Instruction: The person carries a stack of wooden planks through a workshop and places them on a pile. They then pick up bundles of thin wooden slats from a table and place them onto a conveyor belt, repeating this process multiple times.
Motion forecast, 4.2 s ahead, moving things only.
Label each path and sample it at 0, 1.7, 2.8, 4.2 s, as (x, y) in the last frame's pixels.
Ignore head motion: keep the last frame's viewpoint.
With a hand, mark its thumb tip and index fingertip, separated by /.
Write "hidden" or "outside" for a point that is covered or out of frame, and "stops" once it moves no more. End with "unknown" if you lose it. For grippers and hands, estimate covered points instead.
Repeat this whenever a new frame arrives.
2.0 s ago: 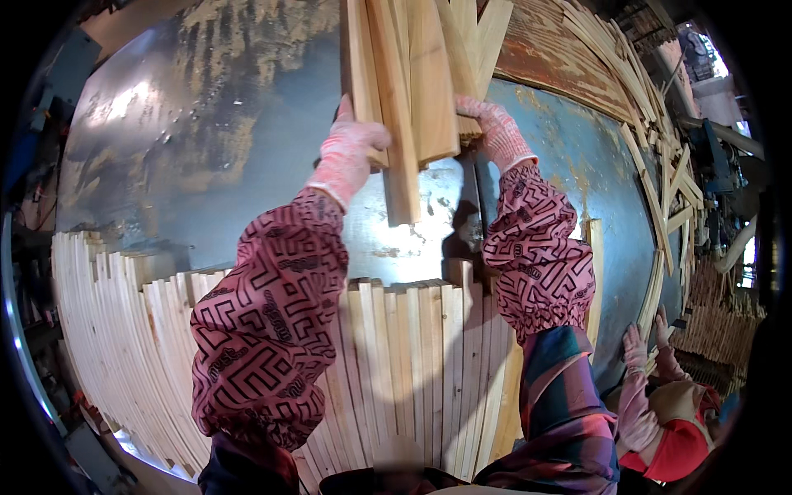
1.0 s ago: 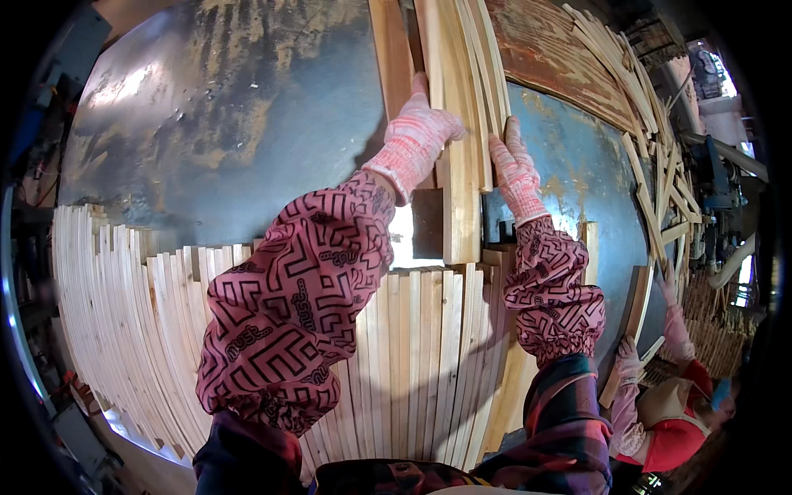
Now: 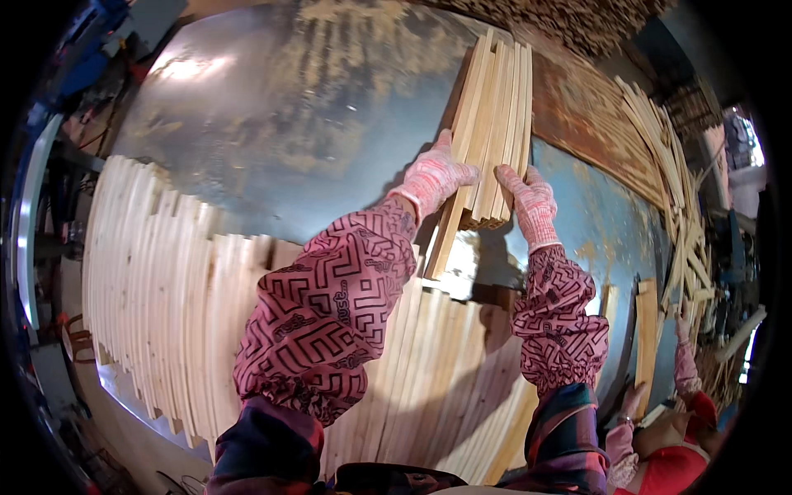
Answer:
small bundle of wooden planks: (493, 130) (329, 65) stops
left hand: (476, 178)/(438, 139) (313, 367)/(292, 318) (192, 477)/(181, 458) (85, 360)/(89, 342)
right hand: (502, 166)/(511, 167) (431, 364)/(459, 320) (240, 441)/(253, 420) (158, 388)/(177, 395)

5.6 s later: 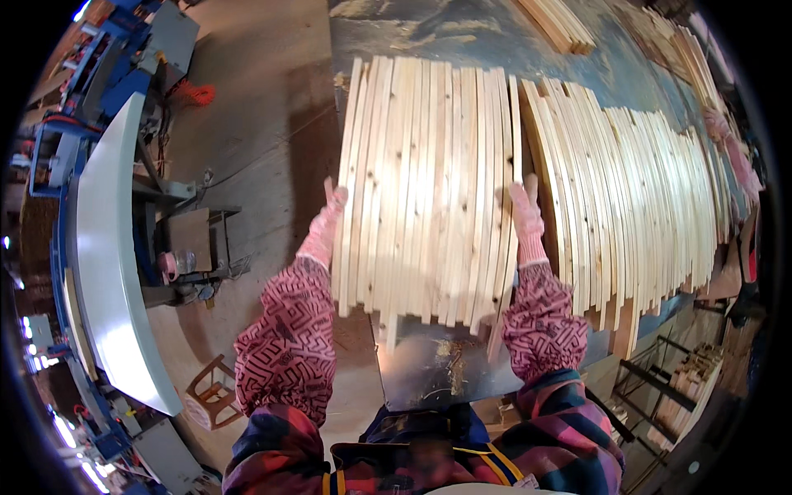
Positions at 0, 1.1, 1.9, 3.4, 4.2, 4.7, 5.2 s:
bundle of thin wooden slats: (427, 192) (343, 379) (156, 381) (176, 367) stops
left hand: (331, 199)/(350, 192) (292, 451)/(269, 409) (177, 463)/(156, 452) (189, 464)/(166, 463) (105, 388)/(98, 386) (121, 389)/(109, 388) (402, 440)/(395, 421)
right hand: (511, 184)/(527, 178) (444, 431)/(413, 406) (169, 385)/(172, 347) (247, 413)/(236, 388) (261, 448)/(247, 434) (254, 458)/(247, 440) (439, 471)/(447, 450)

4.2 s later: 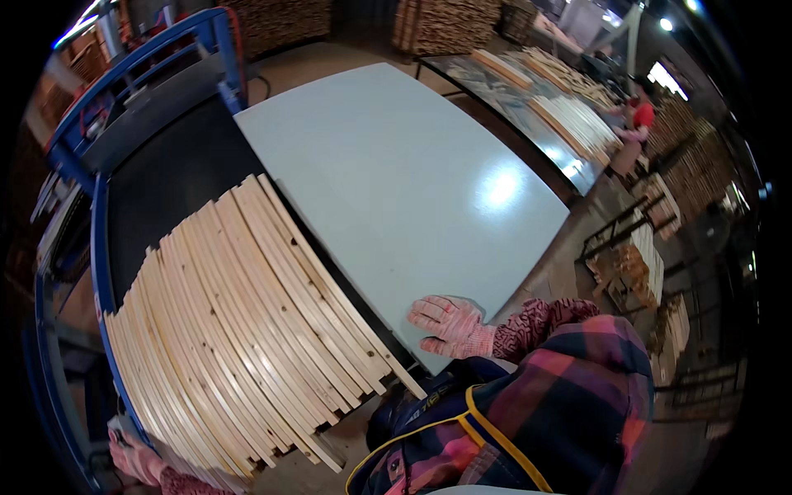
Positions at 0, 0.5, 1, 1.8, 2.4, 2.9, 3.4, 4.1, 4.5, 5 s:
left hand: (121, 434)/(107, 432) (167, 401)/(140, 407) (517, 249)/(506, 221) (610, 219)/(606, 212) (572, 163)/(561, 160) (563, 131)/(553, 132) (543, 124)/(532, 129) (556, 106)/(549, 113) (552, 107)/(548, 117) (543, 109)/(541, 117)
right hand: (425, 344)/(413, 316) (423, 364)/(410, 339) (550, 304)/(540, 296) (612, 225)/(608, 227) (608, 193)/(607, 196) (601, 129)/(602, 132) (607, 145)/(606, 150) (593, 120)/(585, 124) (597, 128)/(589, 132) (595, 135)/(587, 140)

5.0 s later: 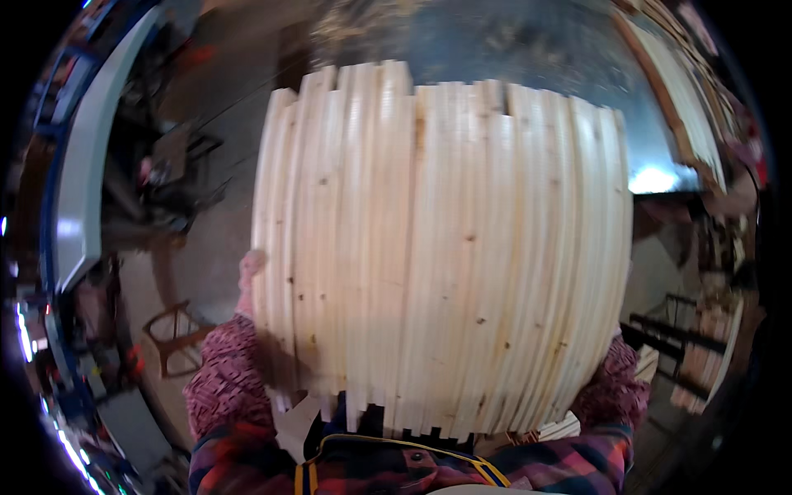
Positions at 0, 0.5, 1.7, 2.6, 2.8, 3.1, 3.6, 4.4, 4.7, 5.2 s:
wide bundle of thin wooden slats: (436, 254) (410, 168) (334, 103) (129, 91) (123, 76) (90, 102) hidden hidden hidden hidden
left hand: (262, 248)/(294, 243) (212, 284)/(238, 260) (140, 180)/(144, 194) (228, 56)/(184, 1) (219, 60)/outside (175, 123)/(121, 67) (33, 231)/(25, 235) (71, 138)/(44, 126) (400, 84)/outside (709, 165)/(721, 142)
right hand: (598, 307)/(564, 292) (613, 198)/(573, 190) (662, 120)/(589, 82) outside outside outside outside outside (552, 136)/(525, 62) (727, 215)/(732, 193)

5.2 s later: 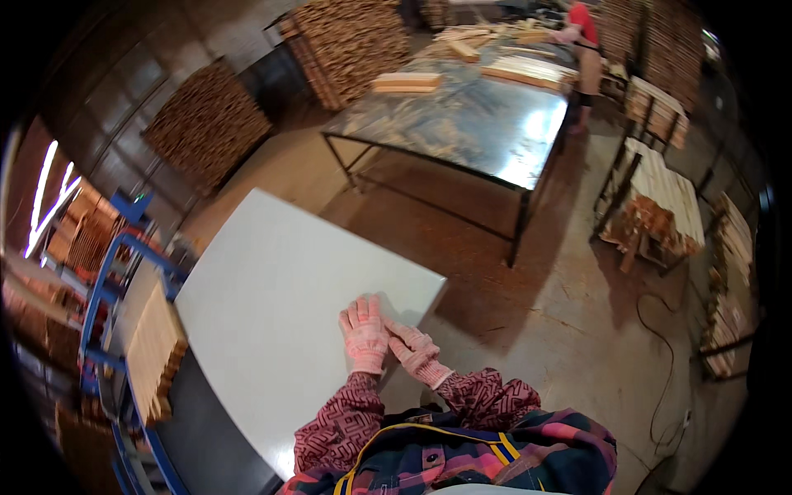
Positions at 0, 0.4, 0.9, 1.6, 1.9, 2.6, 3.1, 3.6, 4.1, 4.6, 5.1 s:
narrower bundle of thin wooden slats: (530, 72) (530, 72) (530, 72) (530, 72) (530, 72) (530, 72) (527, 76) (525, 78) (538, 92) (528, 80) (538, 49)
left hand: (382, 321)/(373, 300) (453, 256)/(445, 246) (476, 279)/(474, 275) (579, 201)/(577, 206) (585, 161)/(581, 163) (550, 98)/(543, 103) (516, 70)/(509, 76) (498, 71)/(493, 82) (531, 99)/(533, 102) (544, 97)/(534, 99) (552, 56)/(543, 58)
right hand: (390, 343)/(387, 324) (475, 337)/(471, 323) (550, 328)/(549, 329) (614, 242)/(614, 243) (603, 210)/(600, 208) (580, 80)/(579, 80) (556, 64)/(559, 67) (540, 57)/(537, 62) (550, 63)/(548, 72) (533, 57)/(525, 65) (530, 34)/(524, 42)

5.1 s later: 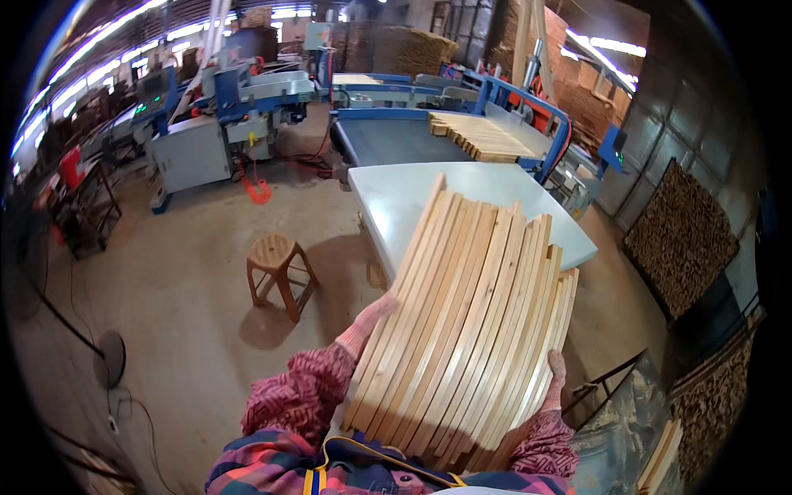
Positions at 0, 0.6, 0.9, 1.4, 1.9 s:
narrower bundle of thin wooden slats: (468, 322) (401, 248) (388, 232) (395, 274) (420, 266)
left hand: (395, 294)/(412, 291) (364, 202)/(361, 203) (355, 184)/(350, 184) (403, 228)/(409, 207) (455, 394)/(472, 368)
right hand: (555, 350)/(535, 336) (452, 275)/(457, 277) (428, 247)/(432, 275) (338, 382)/(355, 381) outside

